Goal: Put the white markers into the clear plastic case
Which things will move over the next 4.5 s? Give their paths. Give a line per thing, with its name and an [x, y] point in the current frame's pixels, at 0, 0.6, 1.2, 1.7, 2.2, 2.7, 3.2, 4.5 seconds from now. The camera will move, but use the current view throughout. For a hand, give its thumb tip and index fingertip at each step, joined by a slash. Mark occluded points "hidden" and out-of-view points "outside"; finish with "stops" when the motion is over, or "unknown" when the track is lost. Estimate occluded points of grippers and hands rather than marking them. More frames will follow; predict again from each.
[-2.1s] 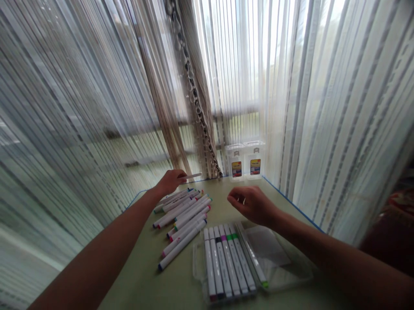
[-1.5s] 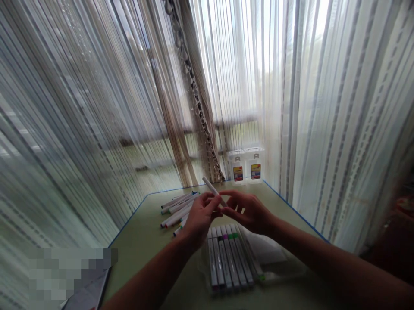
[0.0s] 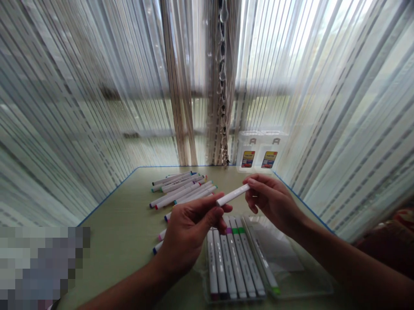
white marker: [234, 195] [237, 197] [233, 195] [231, 195] [228, 198] [230, 197] [229, 198] [234, 205]
left hand: [227, 210]/[228, 195] [224, 207]/[232, 199] [221, 206]/[223, 198] [214, 197]/[220, 196] [220, 206]/[218, 203] [214, 201]/[220, 198] [221, 204]/[221, 201] [223, 210]/[224, 205]
right hand: [248, 181]/[246, 186] [250, 181]/[248, 185] [253, 181]/[251, 184] [251, 184]/[250, 188] [249, 188]/[248, 190] [251, 188]/[248, 187] [247, 188]/[246, 190] [236, 208]/[237, 205]

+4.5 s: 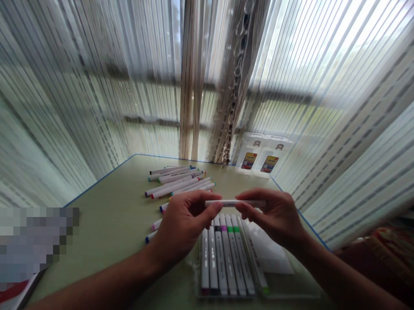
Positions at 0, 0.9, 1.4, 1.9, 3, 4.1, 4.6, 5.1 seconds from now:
white marker: [234, 203] [240, 211] [237, 214] [235, 212] [226, 198] [227, 188] [228, 188] [233, 203]
left hand: [224, 206]/[224, 202] [224, 208]/[232, 206] [231, 215]/[232, 215] [220, 202]/[223, 207] [206, 188]/[209, 195] [207, 187]/[215, 187] [213, 193]/[217, 186] [223, 206]/[219, 205]
right hand: [236, 207]/[236, 203] [230, 214]/[229, 214] [228, 220]/[229, 218] [229, 217]/[227, 214] [243, 199]/[231, 193] [251, 183]/[243, 183] [250, 183]/[245, 185] [234, 207]/[236, 205]

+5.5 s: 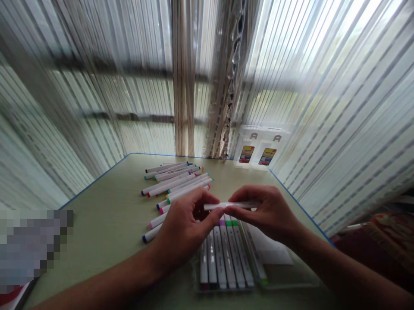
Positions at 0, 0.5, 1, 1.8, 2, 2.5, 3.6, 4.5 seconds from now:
white marker: [232, 206] [231, 201] [222, 187] [227, 183] [227, 184] [228, 189] [236, 208] [222, 194]
left hand: [226, 210]/[221, 209] [212, 197]/[216, 198] [198, 186]/[202, 185] [209, 191]/[215, 181] [209, 190]/[215, 182] [213, 192]/[215, 190] [228, 211]/[232, 210] [201, 187]/[206, 189]
right hand: [224, 215]/[229, 210] [227, 206]/[228, 206] [243, 188]/[236, 185] [248, 174]/[244, 177] [250, 174]/[245, 178] [247, 180]/[242, 185] [226, 212]/[229, 212] [242, 199]/[232, 192]

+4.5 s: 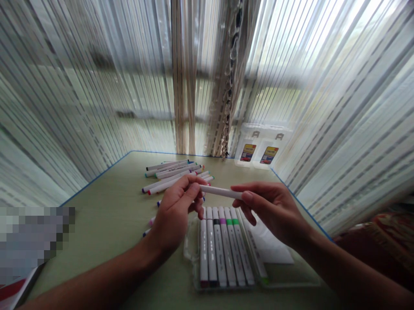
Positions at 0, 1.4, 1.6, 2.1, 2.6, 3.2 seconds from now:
white marker: [223, 192] [226, 185] [230, 189] [230, 206] [231, 199] [223, 188]
left hand: [201, 185]/[207, 187] [212, 189]/[216, 184] [216, 193]/[216, 190] [226, 213]/[219, 211] [221, 202]/[223, 199] [203, 183]/[205, 184]
right hand: [243, 197]/[232, 190] [249, 179]/[245, 182] [243, 186]/[241, 190] [226, 218]/[229, 209] [229, 208]/[228, 203] [242, 190]/[230, 183]

